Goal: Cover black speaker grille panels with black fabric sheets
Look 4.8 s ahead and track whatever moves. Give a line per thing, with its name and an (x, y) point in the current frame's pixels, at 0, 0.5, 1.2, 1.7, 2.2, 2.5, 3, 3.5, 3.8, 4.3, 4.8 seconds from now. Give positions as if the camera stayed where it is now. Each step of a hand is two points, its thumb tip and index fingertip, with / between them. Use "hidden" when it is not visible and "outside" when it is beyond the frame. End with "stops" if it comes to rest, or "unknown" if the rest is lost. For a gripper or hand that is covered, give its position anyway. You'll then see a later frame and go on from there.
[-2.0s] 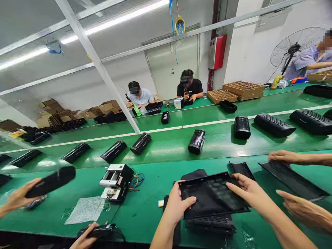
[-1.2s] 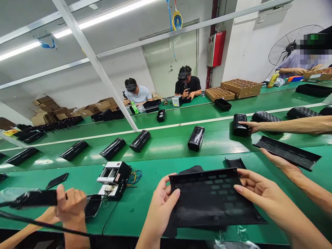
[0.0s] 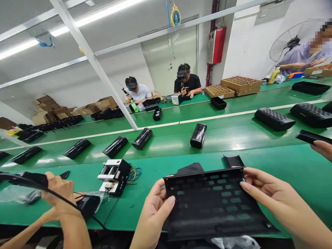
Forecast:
black perforated grille panel: (214, 204) (213, 202) (185, 191) (184, 192) (178, 202) (194, 197) (200, 199) (192, 212) (195, 204) (208, 200) (209, 194)
black fabric sheet: (214, 205) (213, 203) (208, 180) (214, 177) (226, 177) (209, 198) (211, 201) (187, 212) (208, 196) (211, 199) (209, 195)
left hand: (171, 197)/(167, 180) (178, 201)/(173, 180) (166, 181)/(171, 182) (165, 183)/(171, 184) (165, 189)/(169, 187) (177, 192)/(182, 189) (178, 196)/(183, 193) (176, 192)/(185, 192) (176, 192)/(186, 193) (179, 190)/(188, 192) (185, 193)/(187, 188)
right hand: (243, 187)/(237, 171) (239, 182)/(234, 167) (219, 172)/(227, 178) (225, 169)/(229, 175) (219, 167)/(227, 174) (187, 197)/(189, 206) (188, 204)/(186, 213) (197, 184)/(204, 192) (209, 183)/(216, 189) (214, 187)/(212, 187) (219, 181)/(213, 176)

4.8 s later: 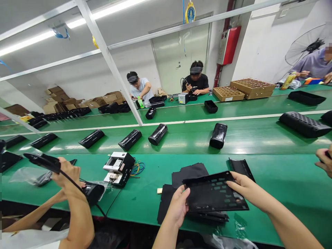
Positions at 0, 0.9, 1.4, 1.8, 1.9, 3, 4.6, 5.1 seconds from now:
black perforated grille panel: (214, 193) (214, 187) (213, 184) (212, 182) (212, 182) (211, 184) hidden (256, 181)
black fabric sheet: (214, 194) (214, 188) (213, 184) (212, 183) (212, 182) (211, 185) hidden (256, 181)
left hand: (190, 190)/(191, 185) (191, 186)/(187, 174) (187, 178)/(187, 174) (190, 184)/(186, 173) (189, 183)/(185, 171) (187, 179)/(186, 170) (117, 172)/(133, 160) unknown
right hand: (226, 181)/(219, 176) (227, 176)/(220, 162) (228, 175)/(222, 157) (227, 167)/(218, 158) (227, 166)/(218, 159) (229, 175)/(222, 169) unknown

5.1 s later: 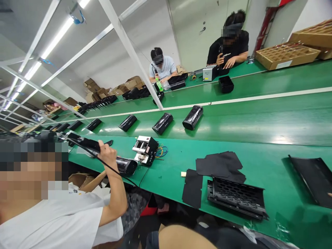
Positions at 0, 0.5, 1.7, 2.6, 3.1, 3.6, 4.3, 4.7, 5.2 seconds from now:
black perforated grille panel: (237, 197) (237, 197) (237, 197) (237, 197) (237, 197) (237, 197) (237, 197) (234, 192) (244, 184)
black fabric sheet: hidden (217, 162) (217, 160) (272, 154) (256, 175) (244, 182) (252, 193) (236, 194) (245, 190)

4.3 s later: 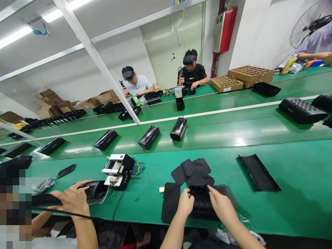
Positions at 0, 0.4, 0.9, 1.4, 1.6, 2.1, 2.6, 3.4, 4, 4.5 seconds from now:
black perforated grille panel: (206, 201) (208, 200) (211, 189) (211, 188) (211, 189) (211, 189) (229, 172) (239, 168) stops
black fabric sheet: (218, 196) (208, 201) (211, 195) (211, 191) (212, 193) (212, 191) (229, 172) (239, 168) stops
black fabric sheet: hidden hidden hidden hidden hidden hidden (192, 171) (196, 174) (199, 177) (238, 170)
left hand: (192, 197)/(190, 191) (193, 197)/(190, 191) (192, 188)/(188, 188) (190, 185)/(185, 183) (188, 183)/(184, 182) (188, 184)/(183, 180) (182, 180)/(179, 176) unknown
right hand: (211, 193)/(207, 187) (222, 192)/(226, 187) (226, 186)/(227, 186) (227, 180)/(228, 187) (227, 182)/(227, 188) (227, 182)/(227, 186) (240, 182)/(242, 186) (233, 180)/(234, 178) (211, 175)/(212, 180) (245, 165)/(243, 165)

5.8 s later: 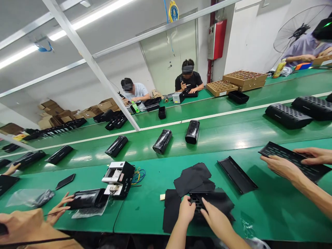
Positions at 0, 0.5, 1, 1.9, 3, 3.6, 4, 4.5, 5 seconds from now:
black perforated grille panel: (207, 207) (210, 207) (210, 200) (212, 197) (209, 195) (225, 185) (256, 170) stops
black fabric sheet: (217, 205) (210, 207) (210, 200) (212, 197) (209, 196) (225, 185) (256, 170) stops
left hand: (193, 205)/(191, 200) (194, 204)/(191, 199) (187, 193)/(185, 189) (180, 190)/(177, 175) (178, 189)/(177, 172) (176, 190)/(172, 185) (179, 190)/(179, 187) (187, 180)/(185, 180) (201, 183)/(198, 185)
right hand: (204, 209)/(202, 200) (225, 201)/(226, 199) (228, 187)/(228, 190) (236, 186)/(234, 176) (234, 181)/(231, 177) (240, 197)/(242, 194) (266, 186)/(265, 186) (264, 182)/(266, 183) (206, 189)/(208, 189)

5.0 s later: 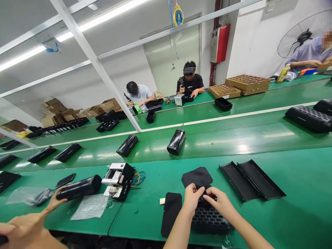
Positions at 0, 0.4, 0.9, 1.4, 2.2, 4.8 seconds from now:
black perforated grille panel: (210, 219) (210, 219) (210, 219) (210, 219) hidden (216, 210)
black fabric sheet: (200, 187) (219, 181) (232, 189) (208, 198) (216, 210) (216, 211)
left hand: (202, 189)/(199, 191) (185, 183)/(183, 188) (184, 186)/(176, 177) (205, 217)/(204, 190) (188, 205)/(184, 182) (196, 208)/(197, 202)
right hand: (208, 195)/(210, 195) (233, 185)/(232, 187) (243, 182)/(236, 181) (232, 186)/(218, 183) (236, 199)/(227, 195) (230, 201)/(225, 203)

